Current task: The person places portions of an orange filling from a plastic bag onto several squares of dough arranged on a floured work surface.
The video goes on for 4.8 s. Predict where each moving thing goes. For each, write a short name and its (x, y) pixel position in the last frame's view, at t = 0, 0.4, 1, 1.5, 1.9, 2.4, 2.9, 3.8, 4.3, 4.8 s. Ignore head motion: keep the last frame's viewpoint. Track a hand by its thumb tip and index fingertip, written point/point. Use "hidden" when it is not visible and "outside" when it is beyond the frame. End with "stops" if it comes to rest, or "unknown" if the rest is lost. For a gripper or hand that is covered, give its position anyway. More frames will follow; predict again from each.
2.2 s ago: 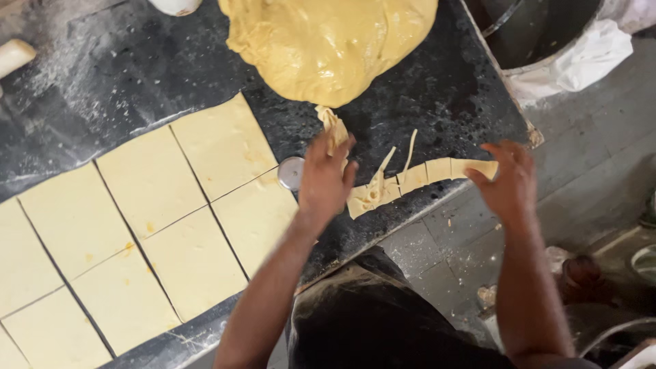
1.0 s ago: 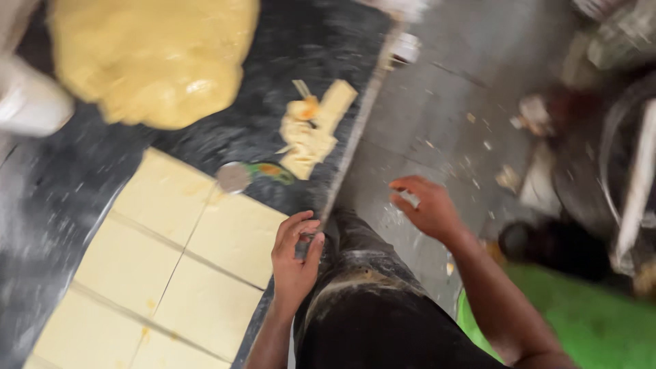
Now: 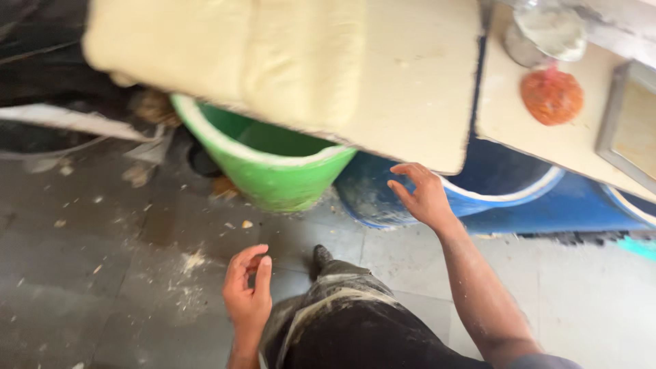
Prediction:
pink plastic bag of orange filling: (551, 95) (551, 95) (538, 100) (535, 121) (471, 130) (448, 132) (442, 132) (435, 131) (439, 126) (442, 128)
left hand: (266, 262)/(262, 251) (375, 191)/(375, 177) (436, 196)/(430, 184) (460, 218)/(453, 208) (464, 150)/(449, 138) (432, 128)/(426, 126) (425, 147)/(418, 142) (425, 137)/(421, 133) (423, 142)/(422, 132) (429, 141)/(427, 139)
right hand: (389, 183)/(393, 171) (470, 163)/(477, 154) (534, 93)/(543, 81) (551, 102)/(544, 102) (467, 121)/(463, 118) (438, 138)/(436, 125) (444, 143)/(447, 141) (427, 138)/(429, 131) (431, 141)/(435, 130) (435, 144)/(438, 138)

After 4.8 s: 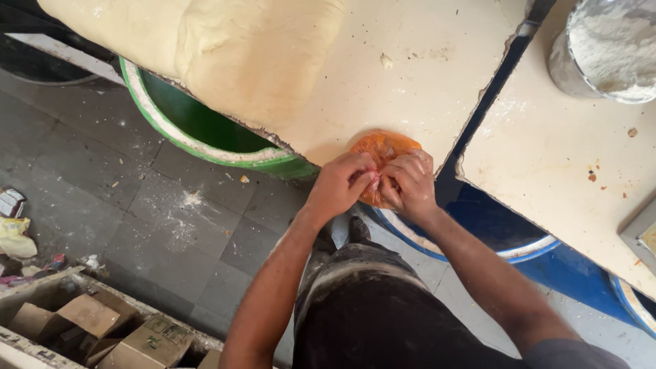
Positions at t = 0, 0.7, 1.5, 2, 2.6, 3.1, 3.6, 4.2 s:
pink plastic bag of orange filling: (383, 164) (380, 167) (379, 166) (382, 169) (381, 170) (386, 171) (363, 223) outside
left hand: (367, 175)/(367, 170) (357, 169)/(360, 170) (357, 164)/(359, 160) (348, 161)/(348, 155) (369, 172)/(358, 158) (368, 174)/(362, 164) (348, 276)/(357, 250) outside
right hand: (381, 177)/(383, 172) (376, 183)/(373, 172) (377, 173)/(377, 165) (405, 162)/(403, 159) (387, 163)/(379, 158) (401, 139)/(397, 132) (368, 200)/(362, 202) outside

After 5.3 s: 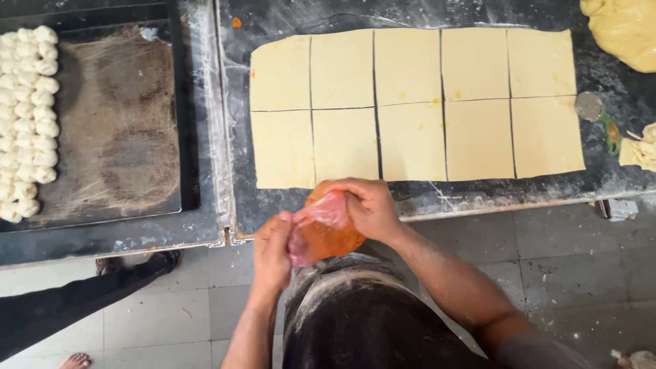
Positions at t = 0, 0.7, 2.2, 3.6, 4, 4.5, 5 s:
pink plastic bag of orange filling: (328, 222) (200, 232) (231, 225) (239, 222) (234, 222) (212, 220) (221, 209)
portion of orange filling: hidden hidden hidden hidden hidden (217, 217) (275, 124)
left hand: (286, 216)/(296, 234) (178, 219)/(191, 234) (199, 257)/(181, 218) (219, 266)/(191, 209) (212, 267)/(178, 209) (212, 254)/(179, 201) (222, 240)/(181, 195)
right hand: (341, 190)/(327, 185) (210, 252)/(190, 243) (263, 223)/(274, 223) (264, 224)/(248, 197) (257, 225)/(253, 215) (220, 222)/(209, 217) (277, 136)/(271, 121)

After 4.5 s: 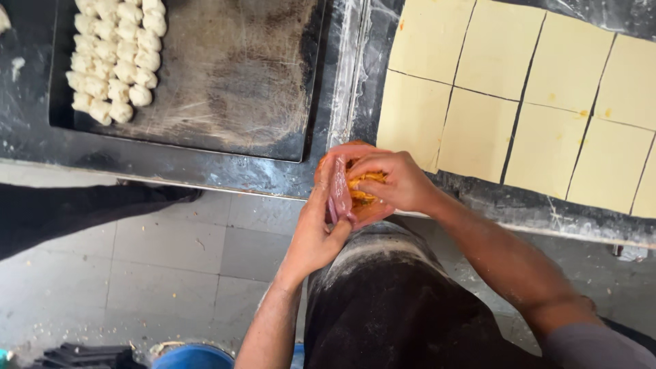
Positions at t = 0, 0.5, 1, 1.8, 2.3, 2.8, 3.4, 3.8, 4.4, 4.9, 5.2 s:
pink plastic bag of orange filling: (352, 184) (368, 177) (368, 176) (369, 175) (369, 175) (369, 176) (366, 181) (362, 185) (354, 183) (355, 175) (351, 178)
portion of orange filling: (365, 184) (419, 92) (408, 101) (410, 98) (409, 97) (411, 97) stops
left hand: (344, 221)/(328, 156) (358, 208)/(331, 150) (364, 200)/(335, 166) (368, 199)/(339, 167) (371, 199)/(341, 168) (370, 200)/(341, 169) (355, 214)/(347, 174) (353, 213)/(325, 159) (340, 226)/(335, 168) (342, 204)/(331, 146) (337, 215)/(328, 157)
right hand: (355, 188)/(346, 180) (411, 105)/(407, 86) (409, 115)/(407, 85) (431, 94)/(425, 87) (429, 104)/(422, 92) (408, 106)/(406, 87) (432, 81)/(427, 77) (438, 115)/(436, 103) (347, 202)/(330, 186) (347, 205)/(332, 181) (350, 196)/(334, 175)

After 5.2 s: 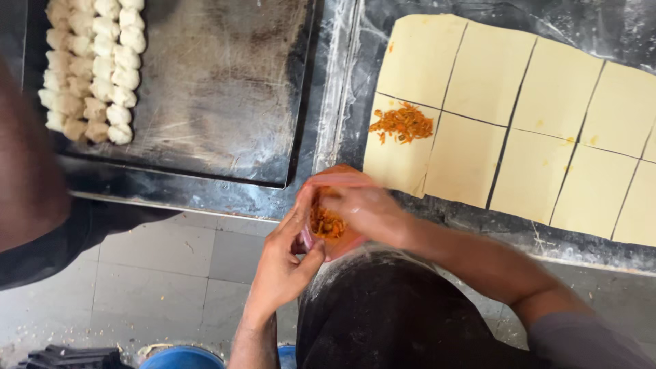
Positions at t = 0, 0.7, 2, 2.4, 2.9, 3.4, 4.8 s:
pink plastic bag of orange filling: (333, 210) (335, 215) (347, 200) stops
portion of orange filling: hidden (340, 218) (418, 34) (428, 34) (425, 35) (424, 40) (430, 40)
left hand: (318, 247)/(310, 188) (324, 242)/(316, 184) (343, 220)/(316, 179) (345, 217)/(317, 181) (346, 217)/(320, 181) (346, 218)/(321, 182) (341, 227)/(331, 201)
right hand: (334, 224)/(317, 202) (348, 222)/(331, 211) (426, 44)/(417, 24) (441, 34)/(430, 13) (430, 39)/(424, 21) (445, 32)/(432, 24) (451, 41)/(442, 28)

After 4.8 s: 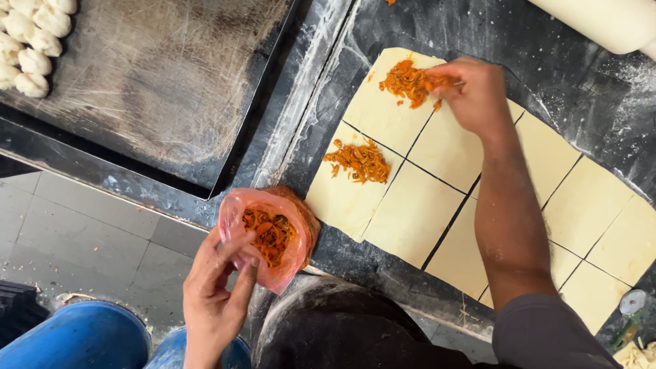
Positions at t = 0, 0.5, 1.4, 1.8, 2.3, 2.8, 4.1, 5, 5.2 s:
pink plastic bag of orange filling: (269, 236) (265, 243) (250, 262) (250, 264) (254, 263) (272, 254) stops
portion of orange filling: hidden hidden hidden hidden (264, 260) (425, 200) (425, 193) stops
left hand: (251, 263)/(245, 234) (236, 272)/(248, 232) (241, 311)/(225, 250) (242, 308)/(231, 251) (254, 290)/(235, 240) (273, 276)/(251, 224) (264, 281)/(244, 232) (265, 284)/(248, 235) (269, 283)/(254, 231)
right hand: (436, 88)/(430, 72) (459, 79)/(466, 69) (253, 248)/(246, 232) (255, 262)/(247, 233) (266, 248)/(248, 239) (425, 204)/(423, 180) (460, 184)/(463, 175) (437, 197)/(436, 181) (427, 192)/(431, 179)

